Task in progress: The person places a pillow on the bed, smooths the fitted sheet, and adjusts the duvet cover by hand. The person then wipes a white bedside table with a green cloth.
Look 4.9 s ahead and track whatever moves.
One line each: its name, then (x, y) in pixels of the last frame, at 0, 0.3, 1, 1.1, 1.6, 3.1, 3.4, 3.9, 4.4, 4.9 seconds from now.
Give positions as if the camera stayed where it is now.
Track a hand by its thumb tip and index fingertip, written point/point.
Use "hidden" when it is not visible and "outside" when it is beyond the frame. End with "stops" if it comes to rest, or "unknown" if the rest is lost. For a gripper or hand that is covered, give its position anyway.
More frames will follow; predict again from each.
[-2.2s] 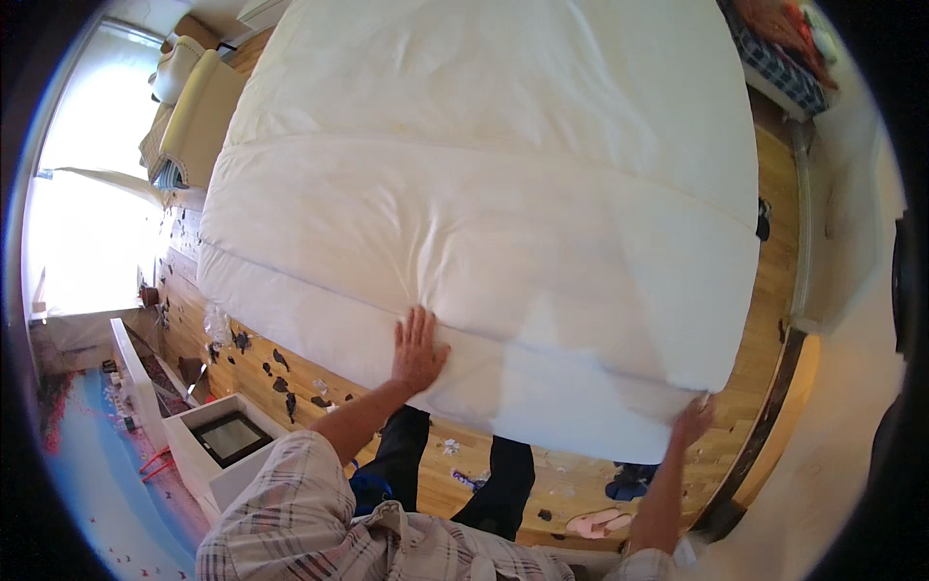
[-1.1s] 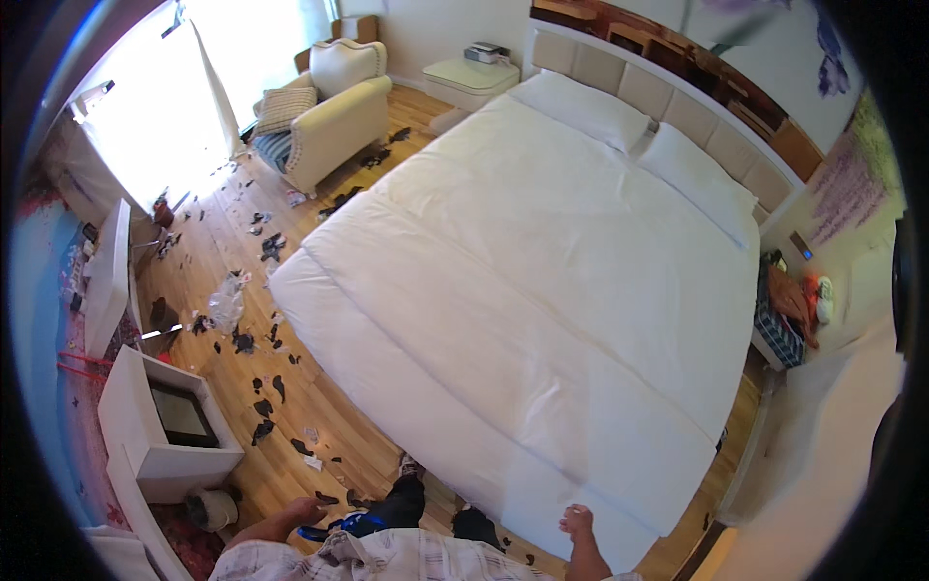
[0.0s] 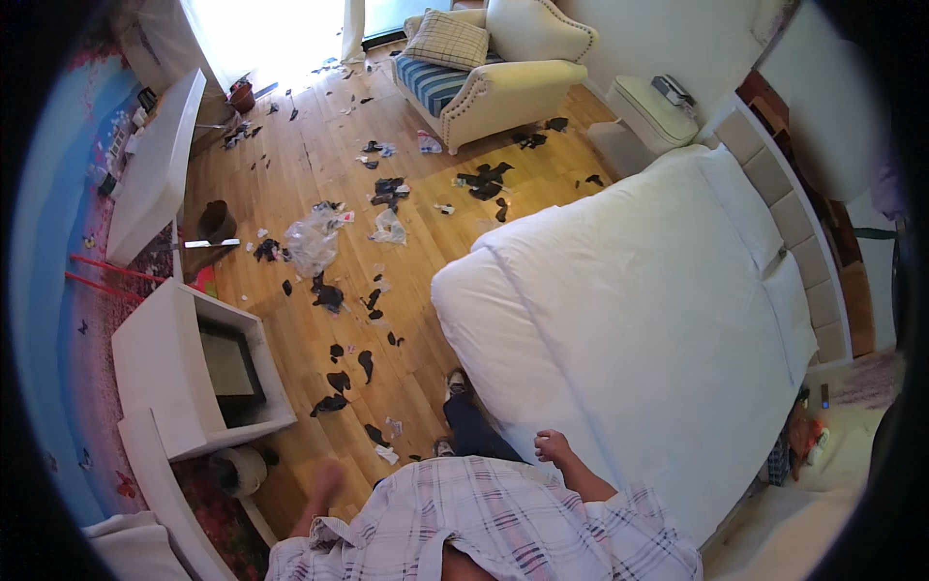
left hand: (342, 464)/(345, 466) (342, 458)/(344, 463) (285, 280)/(284, 284) (287, 256)/(286, 260) (355, 188)/(351, 189) (508, 436)/(507, 433) (564, 530)/(561, 527) outside/(532, 579) outside outside
right hand: (535, 446)/(534, 436) (519, 390)/(520, 385) (463, 335)/(470, 339) (456, 334)/(462, 340) (460, 276)/(468, 282) (337, 428)/(339, 430) (360, 462)/(363, 465) outside outside outside

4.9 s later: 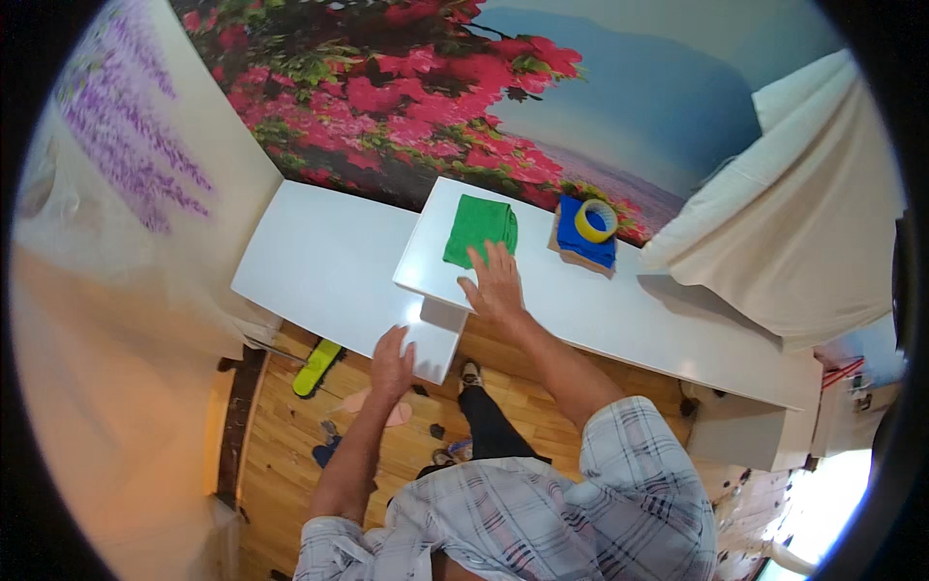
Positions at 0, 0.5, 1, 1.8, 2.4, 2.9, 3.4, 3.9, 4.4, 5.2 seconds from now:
green cloth: (480, 231) (483, 221) (513, 241) (373, 295) (405, 327) (401, 324) (352, 269) (367, 268) (409, 340) (273, 281)
left hand: (413, 349)/(407, 331) (441, 268)/(435, 242) (449, 257)/(445, 235) (355, 294)/(369, 295) (377, 332)/(380, 331) (355, 317)/(352, 300) (356, 317)/(345, 298) (352, 315)/(346, 297) (352, 313)/(345, 295) (281, 304)/(265, 298)
right hand: (468, 285)/(477, 251) (447, 236)/(460, 212) (485, 249)/(503, 229) (389, 284)/(378, 286) (404, 343)/(412, 322) (398, 331)/(403, 307) (343, 281)/(349, 259) (356, 271)/(362, 249) (404, 349)/(406, 324) (272, 295)/(265, 278)

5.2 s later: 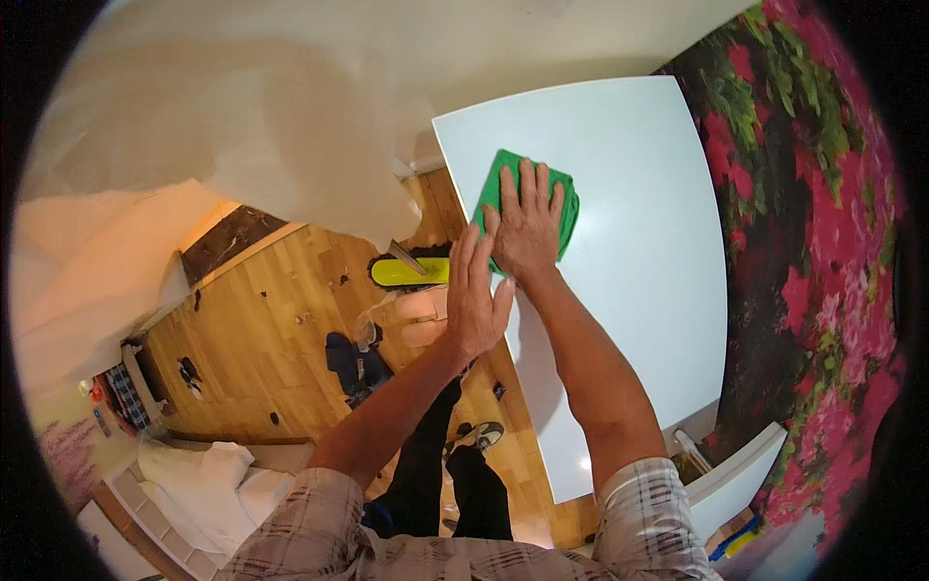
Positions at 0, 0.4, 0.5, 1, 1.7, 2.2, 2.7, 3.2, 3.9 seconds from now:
green cloth: (525, 208) (499, 162) (523, 147) (658, 122) (694, 308) (659, 257) (576, 137) (639, 324) (541, 230)
left hand: (509, 280)/(491, 238) (544, 286)/(549, 253) (545, 277)/(548, 243) (557, 246)/(562, 202) (548, 235)/(550, 194) (557, 241)/(561, 200) (551, 237)/(554, 201) (550, 225)/(556, 191) (526, 224)/(523, 190)
right hand: (490, 210)/(508, 171) (461, 162)/(473, 120) (487, 142)/(502, 104) (636, 97)/(655, 79) (686, 289)/(714, 282) (652, 234)/(683, 229) (547, 119)/(576, 93) (619, 305)/(654, 292) (496, 224)/(532, 193)

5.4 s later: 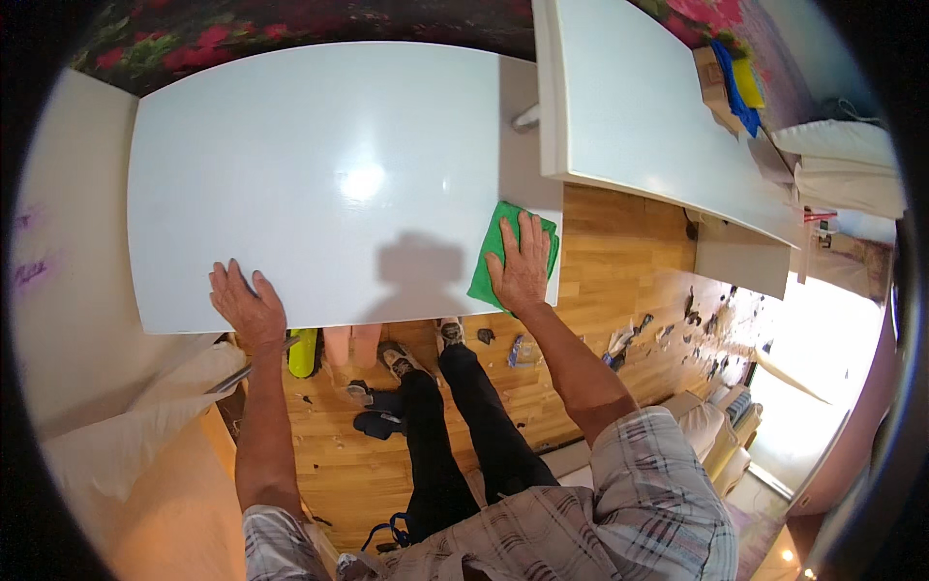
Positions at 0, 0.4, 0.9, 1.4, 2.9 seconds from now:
green cloth: (514, 259) (397, 283) (509, 330) (748, 171) (608, 138)
left hand: (256, 273)/(232, 259) (248, 273)/(226, 261) (515, 342)/(492, 312) (712, 214)/(694, 205) (611, 126)/(581, 58)
right hand: (485, 254)/(499, 218) (373, 297)/(360, 276) (534, 305)/(511, 281) (734, 176)/(746, 147) (573, 179)/(566, 122)

